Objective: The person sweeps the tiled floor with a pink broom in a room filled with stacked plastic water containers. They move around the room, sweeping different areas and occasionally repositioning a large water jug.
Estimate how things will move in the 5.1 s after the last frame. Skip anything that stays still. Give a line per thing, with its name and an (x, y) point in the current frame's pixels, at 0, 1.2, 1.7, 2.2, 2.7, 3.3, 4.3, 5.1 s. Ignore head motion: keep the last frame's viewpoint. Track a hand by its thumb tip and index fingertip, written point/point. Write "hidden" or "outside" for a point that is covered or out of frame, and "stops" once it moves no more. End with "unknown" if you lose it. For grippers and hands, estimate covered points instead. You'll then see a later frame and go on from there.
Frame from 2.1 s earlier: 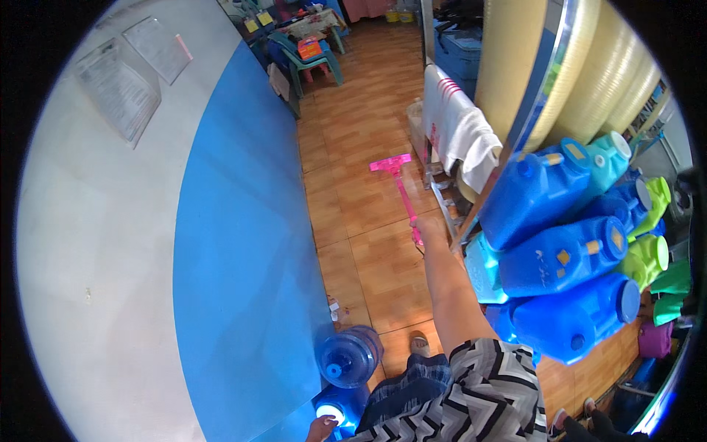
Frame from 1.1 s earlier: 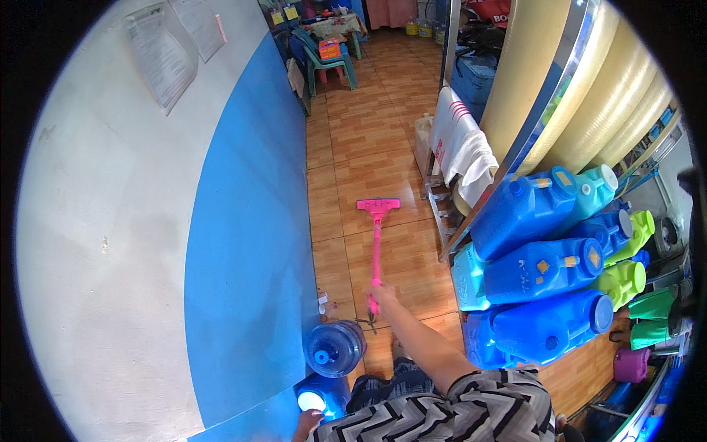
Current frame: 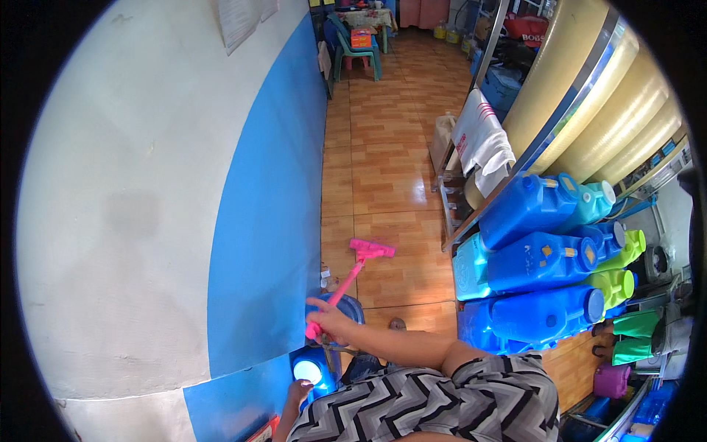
pink sponge mop: (351, 276) (397, 148) (355, 208) (277, 228) (410, 244) (391, 283) (452, 317) (429, 392)
left hand: (314, 388)/(309, 386) (341, 397)/(336, 396) (335, 400)/(330, 399) (316, 399)/(312, 396) (311, 394)/(309, 392) (305, 388)/(302, 385) (315, 392)/(312, 387) (368, 417)/(369, 408)
right hand: (306, 320)/(307, 309) (392, 143)/(392, 148) (316, 235)/(321, 230) (260, 234)/(267, 235) (442, 185)/(444, 189) (340, 260)/(344, 258) (500, 309)/(497, 311) (427, 438)/(428, 429)

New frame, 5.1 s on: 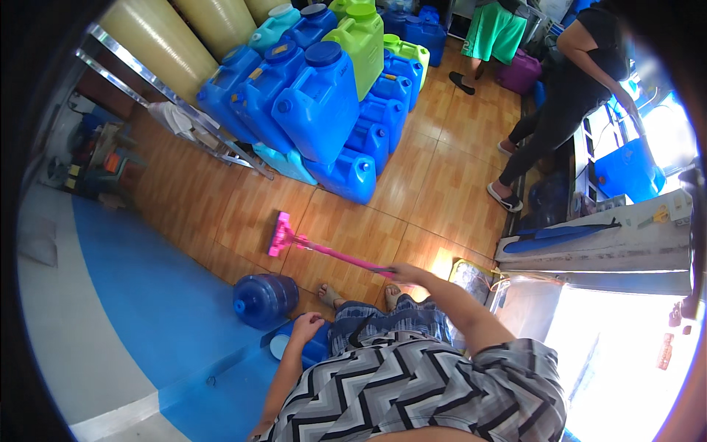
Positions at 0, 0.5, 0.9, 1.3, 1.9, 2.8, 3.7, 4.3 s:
pink sponge mop: (331, 253) (450, 302) (403, 281) (438, 300) (459, 247) (429, 130) (510, 88) (505, 102)
left hand: (323, 323)/(318, 316) (349, 322)/(345, 315) (349, 322)/(344, 315) (366, 298)/(362, 288) (377, 274)/(375, 262) (359, 165)/(360, 161) (400, 119)/(395, 119) (414, 106)/(410, 105)
right hand: (390, 280)/(385, 274) (525, 356)/(532, 351) (472, 322)/(478, 319) (494, 359)/(501, 363) (467, 326)/(470, 335) (404, 166)/(406, 168) (497, 101)/(497, 102) (481, 120)/(481, 121)

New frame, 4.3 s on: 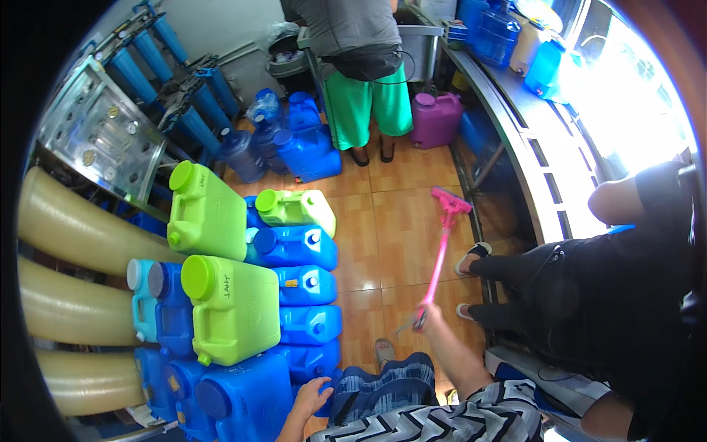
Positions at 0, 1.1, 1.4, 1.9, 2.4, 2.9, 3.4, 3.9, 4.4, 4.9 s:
pink sponge mop: (442, 250) (408, 418) outside (442, 441) (437, 404) outside outside outside outside outside
left hand: (332, 391)/(328, 380) outside outside outside outside outside outside outside outside outside
right hand: (418, 306)/(418, 307) outside outside outside (439, 437)/(441, 439) outside outside outside outside outside

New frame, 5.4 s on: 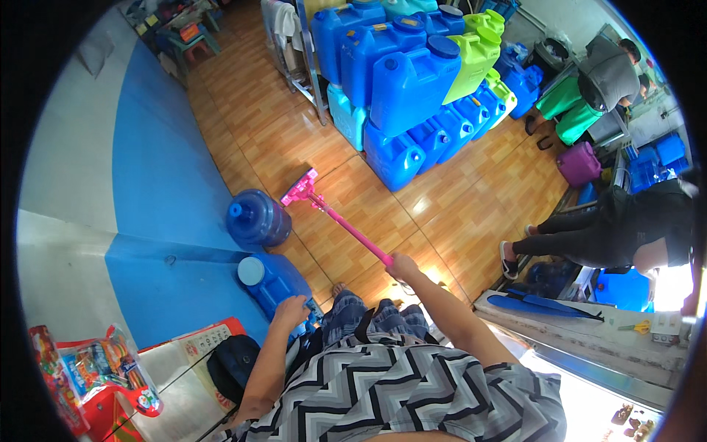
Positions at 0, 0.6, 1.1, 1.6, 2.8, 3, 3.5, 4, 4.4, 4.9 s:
pink sponge mop: (342, 222) (432, 297) (413, 287) (413, 256) (278, 216) (259, 226) (313, 280) (292, 166) (260, 129) (207, 133)
left hand: (307, 311)/(304, 301) (324, 322)/(320, 311) (327, 322)/(324, 312) (298, 318)/(294, 309) (358, 313)/(345, 312) (372, 321)/(360, 323) (385, 324)/(374, 329) (368, 315)/(358, 319) (342, 306)/(332, 308) (267, 280)/(259, 278)
right hand: (390, 270)/(394, 262) (499, 331)/(496, 319) (424, 284)/(429, 281) (393, 226)/(397, 226) (280, 247)/(279, 239) (263, 248)/(263, 240) (280, 254)/(273, 247) (266, 99)/(261, 94) (229, 89)/(228, 82) (183, 119)/(183, 116)

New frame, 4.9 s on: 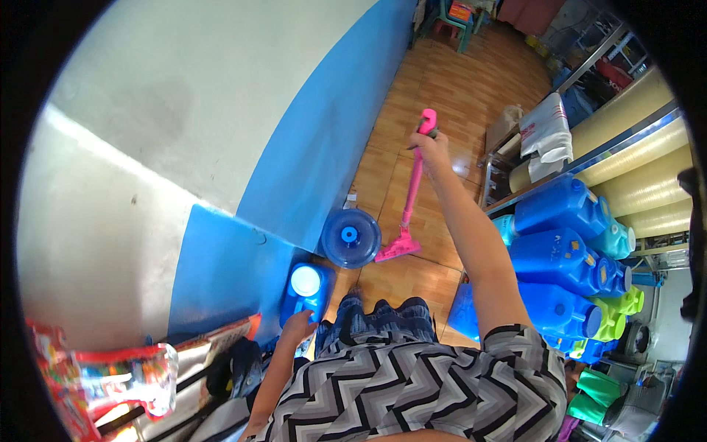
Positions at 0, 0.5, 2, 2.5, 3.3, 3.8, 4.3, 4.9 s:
pink sponge mop: (414, 188) (437, 134) (401, 198) (436, 265) (458, 331) (433, 316) (437, 305) (460, 229)
left hand: (317, 326)/(311, 313) (326, 298)/(323, 286) (338, 251)/(340, 241) (410, 243)/(415, 261) (437, 326)/(436, 330) (442, 329)/(440, 326) (379, 292)/(388, 279) (385, 248)/(386, 236)
right hand: (411, 140)/(415, 136) (440, 103)/(441, 98) (348, 223)/(349, 211) (424, 286)/(429, 262) (435, 363)/(436, 353) (404, 363)/(404, 359) (406, 369)/(407, 371) (444, 288)/(445, 293)

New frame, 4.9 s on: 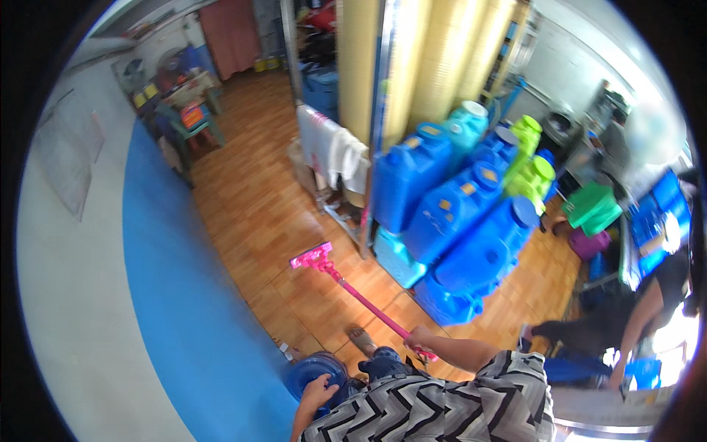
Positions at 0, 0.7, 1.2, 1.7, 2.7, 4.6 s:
pink sponge mop: (362, 299) (318, 241) (345, 283) (369, 304) (305, 266) (216, 371)
left hand: (338, 387)/(329, 376) (323, 373)/(312, 366) (311, 385)/(301, 376) (317, 402)/(308, 393) (319, 397)/(308, 390) (296, 417)/(284, 406)
right hand: (404, 345)/(409, 345) (336, 273)/(336, 270) (374, 321)/(375, 310) (409, 353)/(409, 345) (322, 299)/(321, 290) (222, 387)/(222, 381)

